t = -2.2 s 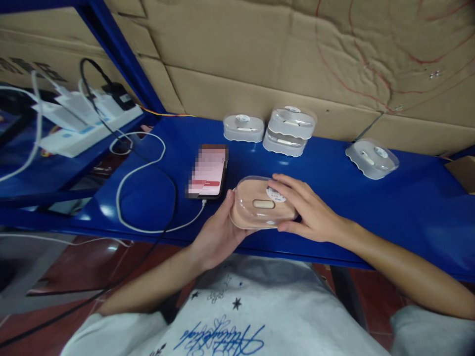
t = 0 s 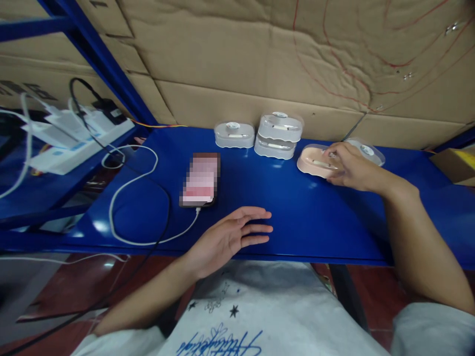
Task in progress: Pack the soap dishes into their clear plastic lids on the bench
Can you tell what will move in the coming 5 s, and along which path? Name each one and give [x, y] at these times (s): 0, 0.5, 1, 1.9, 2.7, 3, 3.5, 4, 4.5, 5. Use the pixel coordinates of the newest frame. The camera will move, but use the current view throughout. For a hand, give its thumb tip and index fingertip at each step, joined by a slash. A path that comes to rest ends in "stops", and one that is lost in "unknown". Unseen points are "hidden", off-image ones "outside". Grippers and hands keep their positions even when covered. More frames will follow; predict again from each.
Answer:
peach soap dish with clear lid: [319, 162] [317, 151] stops
clear plastic lid with sticker: [367, 151] [354, 150] [359, 173] [285, 177] stops
gray slotted soap dish insert: [367, 156] [354, 157] [357, 180] [274, 217] [267, 219] [267, 218] [342, 163] [331, 186] [324, 179] [324, 179]
cream soap dish base: hidden hidden hidden [274, 217] [264, 219] [266, 224] [266, 224] [265, 225] [268, 228] [266, 221]
left hand: [247, 216]/[265, 213] [250, 226]/[265, 224] [252, 228]/[267, 227] [265, 245]/[267, 232] [262, 244]/[255, 232] [261, 243]/[254, 230] [262, 244]/[268, 226] [261, 246]/[268, 233] [269, 254]/[265, 211] [254, 253]/[238, 191]
right hand: [327, 178]/[323, 158] [338, 164]/[353, 135] [353, 187]/[353, 162] [286, 195]/[281, 168] [278, 251]/[264, 222] [277, 250]/[264, 224] [346, 186]/[342, 174] [334, 202]/[328, 189] [297, 211]/[287, 178] [282, 256]/[270, 199]

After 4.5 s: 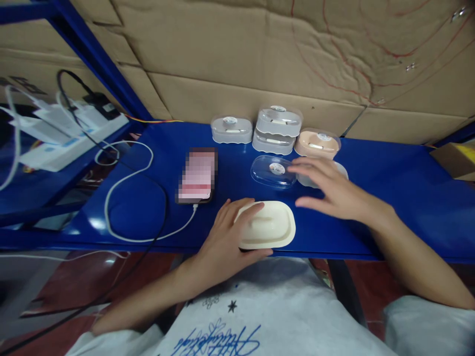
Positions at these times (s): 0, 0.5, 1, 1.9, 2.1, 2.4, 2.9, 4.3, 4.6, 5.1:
clear plastic lid with sticker: [273, 171] [273, 171] [273, 171] [273, 171] [273, 171] [273, 171] [273, 171] [275, 188] [296, 168] [323, 169]
gray slotted soap dish insert: [324, 174] [324, 174] [319, 173] [304, 176] [267, 203] [262, 207] [264, 212] [317, 171] [317, 171] [319, 175]
cream soap dish base: [266, 223] [264, 217] [266, 215] [264, 213] [260, 223] [263, 214] [265, 211] [319, 172] stops
left hand: [267, 249]/[263, 207] [251, 249]/[234, 187] [243, 205]/[256, 200] [240, 201]/[259, 199] [239, 199]/[259, 197] [239, 202]/[254, 197] [242, 211]/[253, 195] [253, 226]/[268, 219] [253, 227]/[269, 222] [253, 230]/[269, 225]
right hand: [296, 207]/[285, 173] [279, 252]/[267, 195] [313, 190]/[310, 149] [308, 191]/[300, 177] [283, 224]/[273, 206] [272, 236]/[259, 217] [271, 238]/[257, 207] [278, 208]/[275, 177] [299, 189]/[298, 157] [327, 189]/[322, 154]

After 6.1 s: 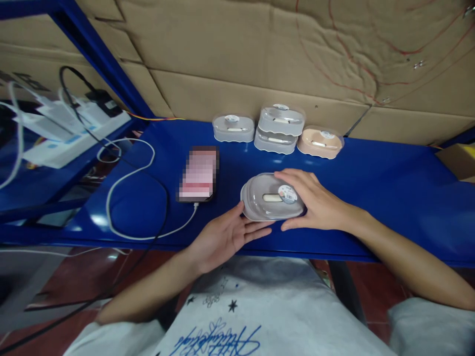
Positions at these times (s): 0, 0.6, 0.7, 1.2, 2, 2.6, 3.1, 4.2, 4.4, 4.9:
clear plastic lid with sticker: [277, 195] [272, 203] [270, 207] [269, 208] [265, 210] [274, 199] [311, 168] [316, 163] stops
gray slotted soap dish insert: [272, 200] [265, 203] [263, 205] [261, 208] [259, 210] [270, 205] [309, 173] [315, 169] stops
cream soap dish base: [272, 199] [269, 200] [267, 203] [266, 205] [265, 205] [272, 204] [309, 174] hidden hidden hidden
clear plastic lid with sticker: [233, 125] [233, 125] [233, 125] [233, 125] [233, 125] [233, 125] [233, 125] [229, 134] [232, 137] [227, 183]
gray slotted soap dish insert: [233, 132] [233, 132] [233, 132] [233, 132] [233, 132] [233, 132] [233, 132] [232, 142] [236, 146] [226, 190]
left hand: [245, 200]/[267, 200] [251, 218]/[260, 197] [256, 229]/[257, 193] [260, 229]/[254, 193] [243, 206]/[251, 195] [243, 198]/[257, 195] [249, 212]/[259, 200] [251, 221]/[263, 215] [251, 221]/[263, 217] [217, 187]/[250, 184]
right hand: [281, 232]/[272, 176] [281, 221]/[273, 188] [279, 224]/[270, 195] [278, 232]/[271, 192] [278, 234]/[273, 190] [283, 229]/[271, 175] [313, 191]/[308, 151] [223, 150]/[215, 121] [223, 152]/[219, 124] [227, 205]/[205, 158]

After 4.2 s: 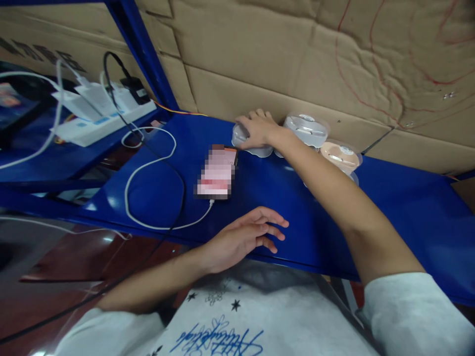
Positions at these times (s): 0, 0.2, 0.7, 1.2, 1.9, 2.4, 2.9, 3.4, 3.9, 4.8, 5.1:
clear plastic lid with sticker: [249, 136] [252, 140] [253, 185] [268, 163] [280, 172] stops
gray slotted soap dish insert: [251, 144] [254, 149] [250, 192] [273, 223] [275, 222] [277, 219] [296, 196] [296, 192] [292, 199] [293, 192] [290, 198]
cream soap dish base: hidden hidden hidden [273, 222] [274, 220] [271, 216] [271, 226] [280, 237] [282, 240] [272, 225] [236, 191]
left hand: [270, 226]/[282, 222] [270, 226]/[281, 224] [237, 188]/[270, 189] [246, 193]/[283, 207] [248, 195]/[280, 201] [249, 193]/[273, 194] [259, 202]/[277, 201] [259, 236]/[282, 224] [260, 240]/[277, 239] [238, 213]/[278, 218] [208, 184]/[233, 170]
right hand: [241, 150]/[237, 122] [241, 153]/[240, 125] [247, 207]/[233, 158] [253, 181]/[250, 147] [286, 243]/[274, 214] [283, 251]/[270, 217] [292, 223]/[288, 189] [296, 215]/[293, 189] [297, 218]/[287, 194] [284, 257]/[281, 246] [296, 220]/[289, 195]

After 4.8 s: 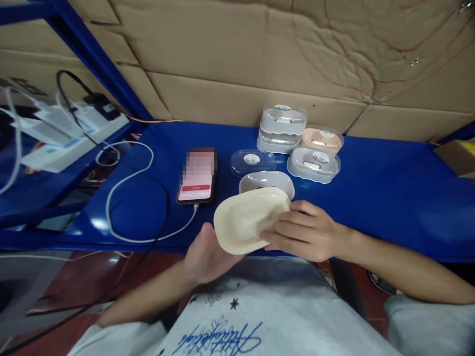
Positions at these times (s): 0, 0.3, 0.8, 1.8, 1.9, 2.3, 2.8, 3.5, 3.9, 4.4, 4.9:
clear plastic lid with sticker: [252, 162] [252, 162] [252, 162] [252, 162] [252, 162] [257, 169] [270, 164] [254, 211] [251, 207] [252, 206] [255, 200]
gray slotted soap dish insert: [266, 184] [268, 190] [274, 171] [245, 203] [244, 202] [262, 233] [261, 232] [252, 215] [249, 212] [251, 212] [254, 209]
cream soap dish base: [252, 220] [211, 192] [231, 202] [246, 202] [245, 201] [261, 232] [260, 231] [249, 214] [246, 211] [251, 210] [255, 207]
left hand: [210, 214]/[257, 212] [179, 190]/[205, 172] [200, 191]/[227, 183] [219, 200]/[238, 190] [217, 198]/[235, 188] [238, 225]/[262, 225] [236, 218]/[262, 223] [218, 195]/[254, 194] [218, 192]/[252, 189] [222, 191]/[251, 192] [228, 192]/[253, 189]
right hand: [268, 249]/[264, 238] [278, 210]/[268, 187] [283, 204]/[278, 187] [265, 232]/[248, 216] [269, 228]/[252, 203] [269, 198]/[259, 178] [280, 184]/[276, 155] [272, 241]/[261, 198] [270, 232]/[256, 194] [270, 234]/[257, 199] [270, 230]/[259, 189]

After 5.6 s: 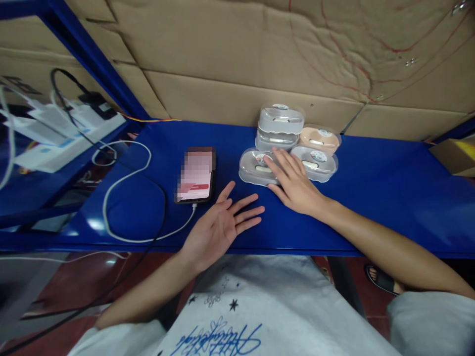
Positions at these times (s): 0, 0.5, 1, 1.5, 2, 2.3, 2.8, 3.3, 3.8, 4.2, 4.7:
clear plastic lid with sticker: [260, 164] [260, 155] stops
clear plastic lid with sticker: [281, 115] [274, 115] [272, 112] [261, 196] [259, 206] [266, 188] [259, 184] stops
gray slotted soap dish insert: [281, 123] [273, 121] [270, 121] [258, 202] [257, 215] [267, 237] [264, 225] [265, 225] [265, 231] [266, 224] [277, 213]
cream soap dish base: hidden hidden hidden [264, 200] [262, 214] [270, 236] [268, 224] [268, 224] [268, 232] [268, 249] [268, 258]
left hand: [234, 196]/[234, 180] [237, 203]/[248, 186] [237, 204]/[251, 188] [260, 239]/[228, 190] [259, 244]/[239, 186] [256, 269]/[258, 202] [259, 254]/[259, 199] [261, 256]/[257, 196] [262, 271]/[254, 198] [261, 265]/[250, 194] [252, 297]/[253, 213]
right hand: [270, 185]/[262, 158] [272, 137]/[270, 105] [272, 132]/[269, 101] [275, 221]/[261, 193] [275, 225]/[259, 201] [277, 204]/[263, 182] [278, 234]/[261, 203] [276, 249]/[260, 225] [278, 264]/[261, 229] [282, 254]/[266, 226] [293, 232]/[275, 204]

